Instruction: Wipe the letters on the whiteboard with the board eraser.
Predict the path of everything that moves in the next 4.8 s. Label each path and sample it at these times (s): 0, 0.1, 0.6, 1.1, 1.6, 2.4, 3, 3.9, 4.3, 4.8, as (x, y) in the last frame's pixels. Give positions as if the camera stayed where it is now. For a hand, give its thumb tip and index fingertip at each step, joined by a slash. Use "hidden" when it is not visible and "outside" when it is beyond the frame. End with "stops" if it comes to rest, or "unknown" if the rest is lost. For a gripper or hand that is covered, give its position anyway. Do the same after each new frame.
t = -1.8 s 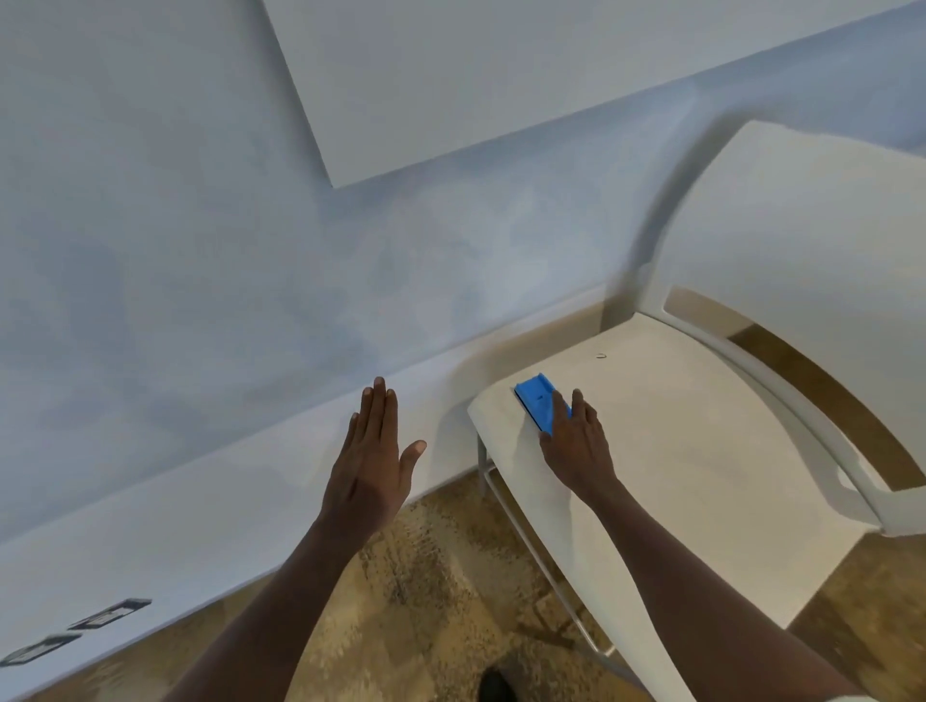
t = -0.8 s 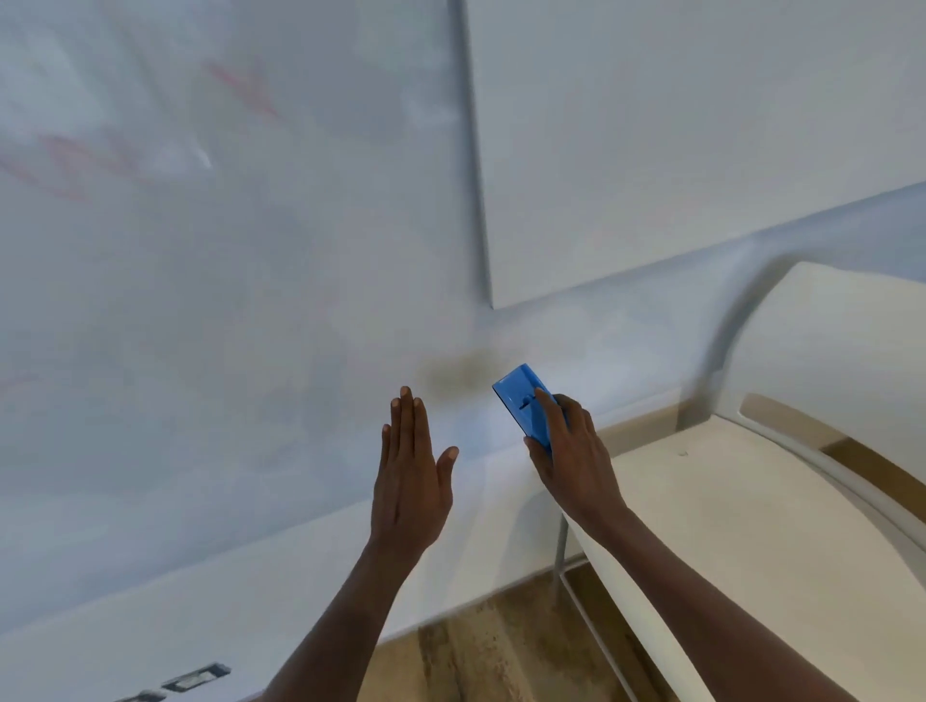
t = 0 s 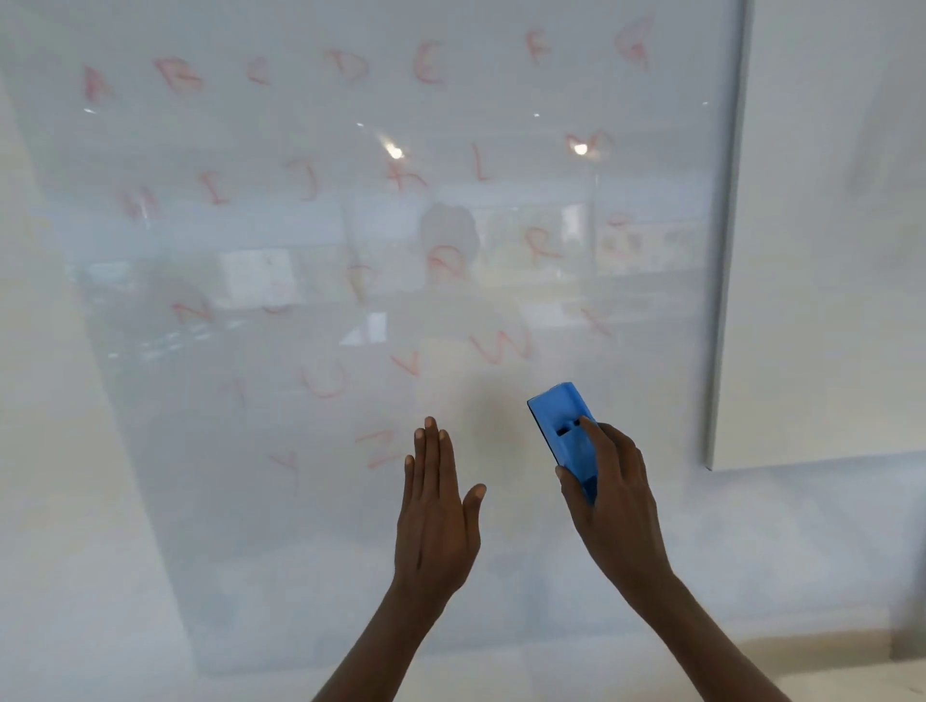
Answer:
blue board eraser: (570, 436) (548, 426) (416, 331) (347, 280) (265, 233) (208, 187) (191, 193) (252, 70) (262, 63) (198, 233)
left hand: (476, 479)/(438, 431) (452, 475)/(414, 427) (311, 391)/(271, 348) (230, 334)/(146, 277) (151, 265)/(76, 215) (160, 241)/(80, 190) stops
right hand: (564, 476)/(584, 425) (539, 463)/(562, 413) (413, 366)/(437, 319) (347, 313)/(366, 268) (275, 268)/(281, 219) (228, 220)/(217, 174) (211, 220)/(199, 178) (261, 90)/(258, 48) (266, 82)/(271, 40) (216, 256)/(204, 224)

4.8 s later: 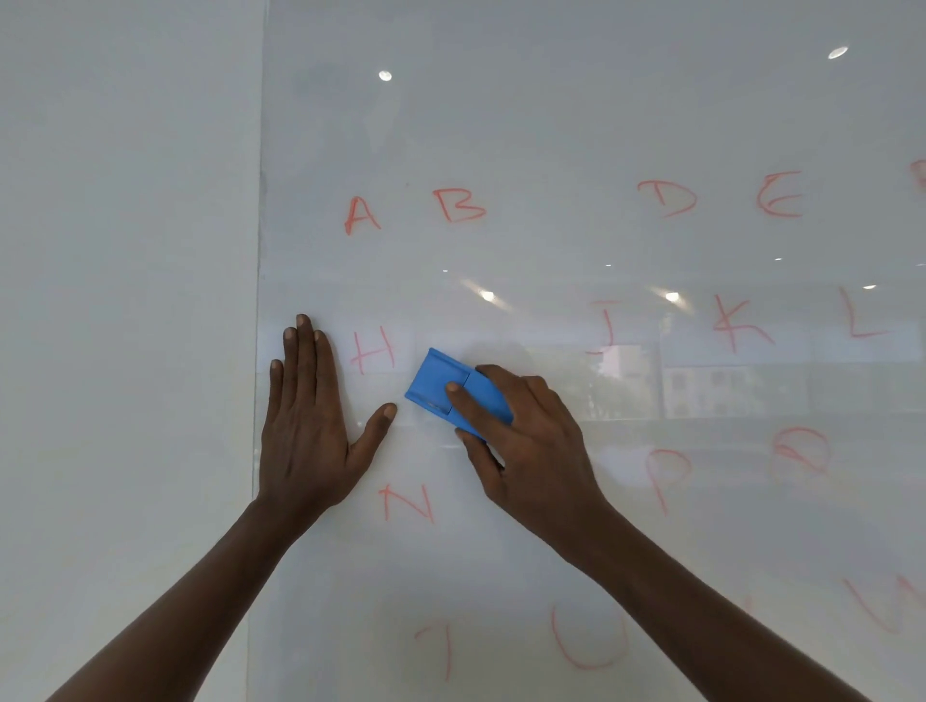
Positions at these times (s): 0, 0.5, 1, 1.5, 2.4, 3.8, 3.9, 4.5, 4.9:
blue board eraser: (462, 397) (459, 346) (460, 160) (436, 226) (381, 354) (393, 212) (371, 269) (455, 348) (592, 301)
left hand: (383, 400)/(313, 332) (383, 398)/(313, 331) (386, 399)/(312, 329) (386, 401)/(312, 332) (389, 406)/(307, 334) (390, 402)/(303, 334) (391, 405)/(302, 335) (420, 374)/(359, 300) (473, 347)/(415, 278)
right hand: (468, 427)/(462, 381) (472, 370)/(456, 334) (467, 178)/(456, 132) (443, 255)/(435, 210) (401, 379)/(371, 345) (394, 240)/(387, 194) (378, 300)/(368, 252) (465, 379)/(459, 332) (594, 329)/(592, 281)

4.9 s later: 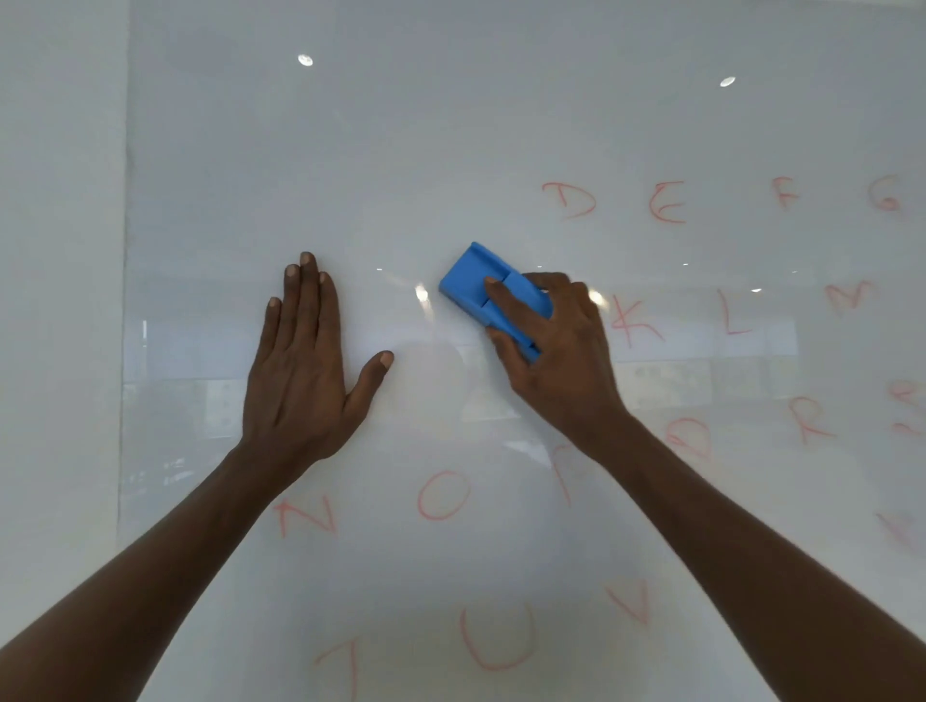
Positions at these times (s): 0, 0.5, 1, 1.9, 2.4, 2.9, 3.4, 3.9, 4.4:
blue board eraser: (498, 298) (597, 167) (562, 196) (523, 333) (686, 169) (675, 207) (584, 400) (608, 274) (603, 240)
right hand: (500, 326)/(498, 279) (596, 190)/(602, 143) (561, 220)/(565, 179) (531, 362)/(526, 321) (683, 195)/(696, 150) (675, 233)/(686, 189) (591, 430)/(586, 384) (609, 296)/(610, 255) (606, 264)/(608, 220)

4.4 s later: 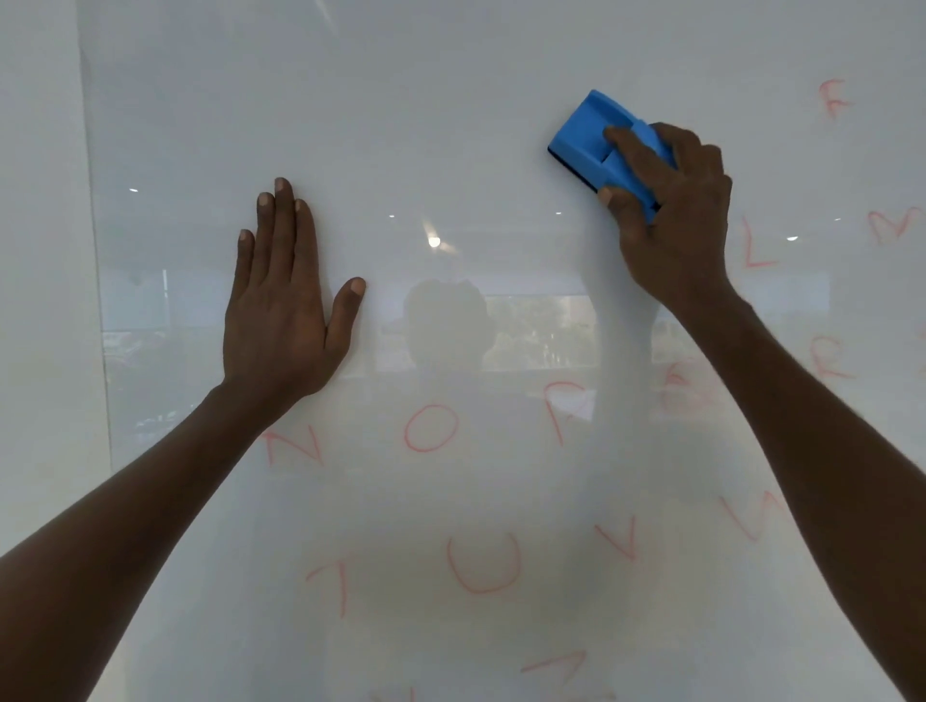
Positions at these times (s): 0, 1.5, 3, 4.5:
blue board eraser: (612, 155) (588, 347) (349, 418) (516, 402)
left hand: (348, 274)/(288, 199) (351, 273)/(291, 197) (254, 503)/(190, 422) (253, 502)/(189, 421)
right hand: (613, 183)/(618, 131) (564, 372)/(598, 324) (340, 443)/(350, 395) (496, 426)/(526, 383)

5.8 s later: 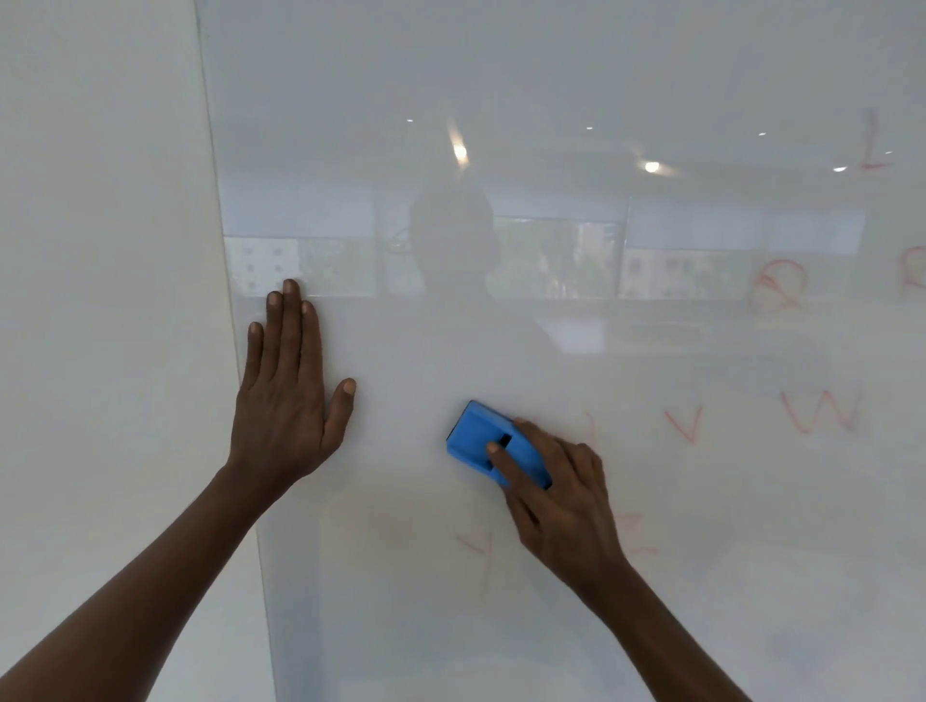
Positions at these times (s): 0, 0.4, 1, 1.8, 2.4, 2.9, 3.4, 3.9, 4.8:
blue board eraser: (499, 449) (666, 373) (586, 412) (449, 550) (637, 505) (664, 524) (527, 548) (459, 615) (550, 368)
left hand: (344, 370)/(297, 298) (354, 367)/(296, 299) (378, 422)/(325, 361) (387, 455)/(334, 402) (388, 455)/(336, 402) (387, 458)/(335, 404) stops
right hand: (510, 469)/(499, 437) (656, 394)/(676, 353) (569, 432)/(594, 399) (458, 570)/(450, 542) (628, 525)/(643, 491) (639, 540)/(673, 512) (515, 571)/(532, 539) (475, 631)/(439, 602) (563, 397)/(559, 355)

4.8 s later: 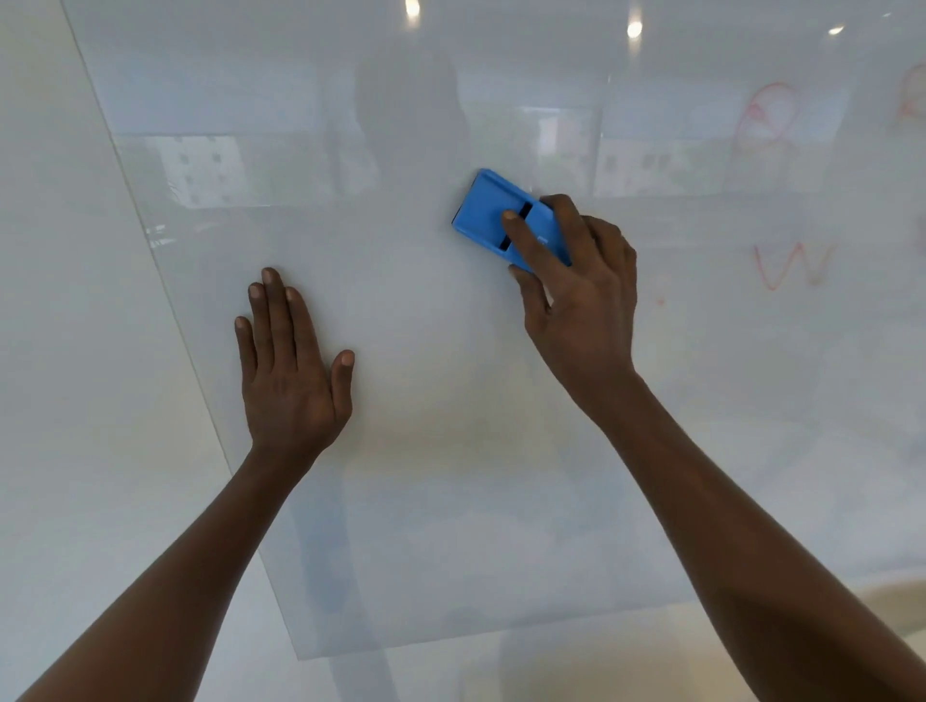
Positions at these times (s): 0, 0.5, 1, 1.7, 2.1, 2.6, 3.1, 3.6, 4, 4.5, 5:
blue board eraser: (514, 224) (491, 395) (580, 352) (731, 192) (804, 91) (646, 335) (677, 246) outside (694, 117) (776, 148) outside
left hand: (338, 341)/(274, 285) (341, 342)/(287, 286) (514, 278)/(462, 207) (560, 256)/(515, 184) (560, 256)/(517, 184) (552, 257)/(517, 183) (553, 258)/(515, 184) (552, 259)/(517, 183) (552, 258)/(517, 184) (646, 162)/(607, 71) (705, 118)/(683, 13)
right hand: (528, 256)/(523, 208) (510, 411)/(494, 384) (587, 369)/(587, 336) (732, 220)/(744, 170) (790, 125)/(820, 65) (655, 354)/(649, 322) (690, 265)/(685, 228) outside (690, 164)/(702, 101) (772, 181)/(788, 123) outside

